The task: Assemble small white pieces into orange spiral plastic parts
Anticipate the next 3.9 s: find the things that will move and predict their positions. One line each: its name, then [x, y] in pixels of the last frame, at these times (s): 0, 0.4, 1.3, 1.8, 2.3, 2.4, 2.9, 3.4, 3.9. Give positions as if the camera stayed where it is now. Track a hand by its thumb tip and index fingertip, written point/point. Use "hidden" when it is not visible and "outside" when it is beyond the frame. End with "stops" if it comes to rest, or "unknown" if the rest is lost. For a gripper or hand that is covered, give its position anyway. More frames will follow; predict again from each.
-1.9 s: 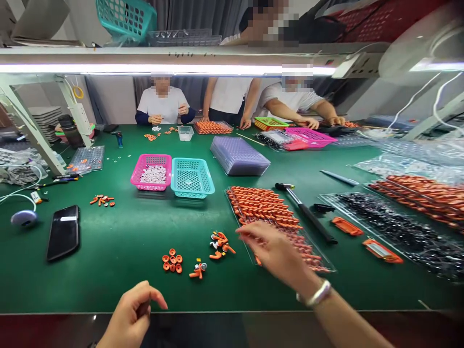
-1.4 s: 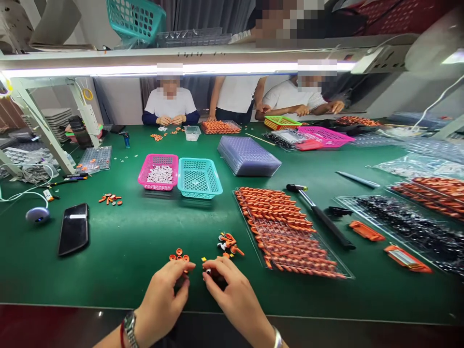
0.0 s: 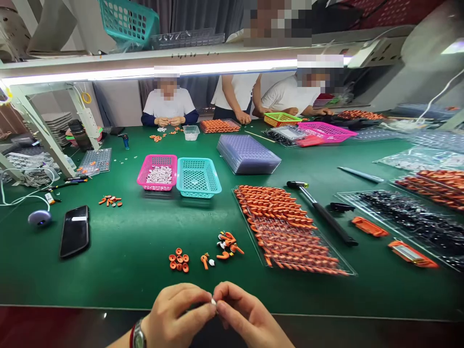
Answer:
orange earbud body with white piece: [215, 304] [222, 298] [231, 301] [219, 304] [212, 308] [212, 308] [213, 315] [221, 334] [200, 311]
round orange earbud cap: [178, 251] [178, 251] [193, 281] [205, 304] [200, 307] [200, 308] [204, 317] [200, 315] [196, 314]
left hand: [209, 315]/[222, 312] [196, 328]/[220, 309] [180, 252]/[182, 257] [217, 317]/[212, 300] [206, 312]/[206, 307] [207, 311]/[205, 308] [206, 321]/[209, 317] [208, 334]/[212, 330] [204, 322]/[200, 307]
right hand: [215, 299]/[215, 309] [227, 294]/[225, 305] [228, 296]/[229, 308] [214, 297]/[217, 313] [209, 303]/[211, 319] [208, 303]/[210, 319] [205, 313]/[208, 319] [209, 324]/[216, 336] [201, 308]/[202, 311]

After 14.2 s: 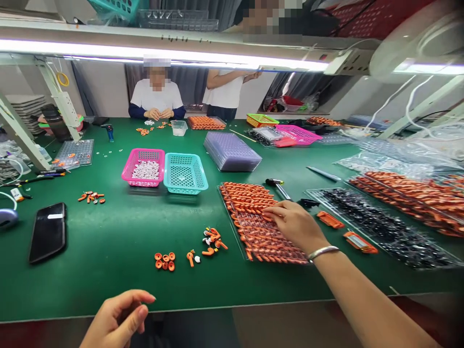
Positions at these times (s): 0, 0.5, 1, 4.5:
orange earbud body with white piece: [192, 258] [191, 277] [190, 302] [187, 333]
round orange earbud cap: [158, 256] [158, 256] [158, 256] [176, 324]
right hand: [267, 211]/[262, 214] [186, 262]/[181, 263] [183, 308]/[184, 312] [180, 317]/[177, 327]

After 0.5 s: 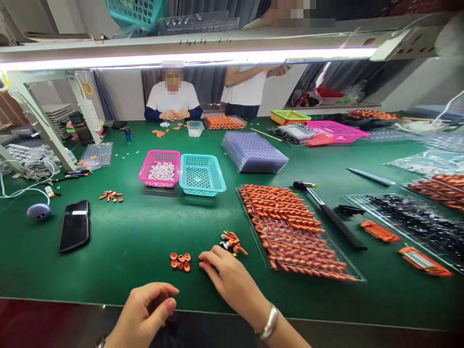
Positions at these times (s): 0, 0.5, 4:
orange earbud body with white piece: [207, 278] [206, 302] [202, 332]
round orange earbud cap: [173, 256] [173, 256] [192, 320]
left hand: [176, 298]/[179, 297] [198, 301]/[196, 302] [200, 334]/[194, 318]
right hand: [202, 261]/[197, 262] [199, 305]/[200, 309] [196, 312]/[193, 322]

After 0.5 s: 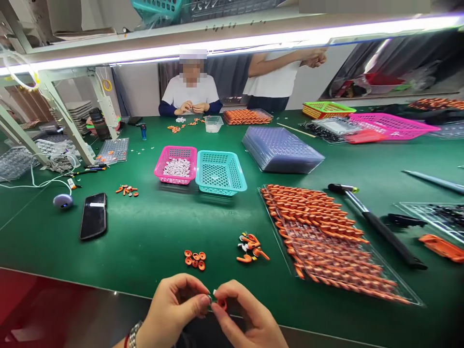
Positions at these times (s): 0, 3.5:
orange earbud body with white piece: [220, 301] [215, 330]
round orange earbud cap: [188, 253] [207, 316]
left hand: [214, 299]/[211, 299] [215, 331]/[209, 315]
right hand: [214, 303]/[215, 307] [212, 310]/[208, 319]

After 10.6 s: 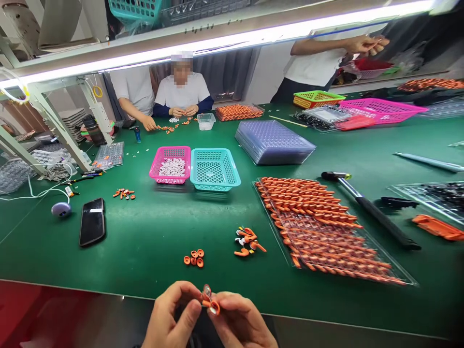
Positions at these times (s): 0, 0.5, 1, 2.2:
orange earbud body with white piece: [212, 304] [215, 307] [221, 307] [221, 310]
round orange earbud cap: [205, 296] [205, 301] [204, 306] [209, 305]
left hand: [200, 302]/[204, 300] [217, 307]/[215, 311] [218, 316]/[216, 305] [217, 311]/[207, 309]

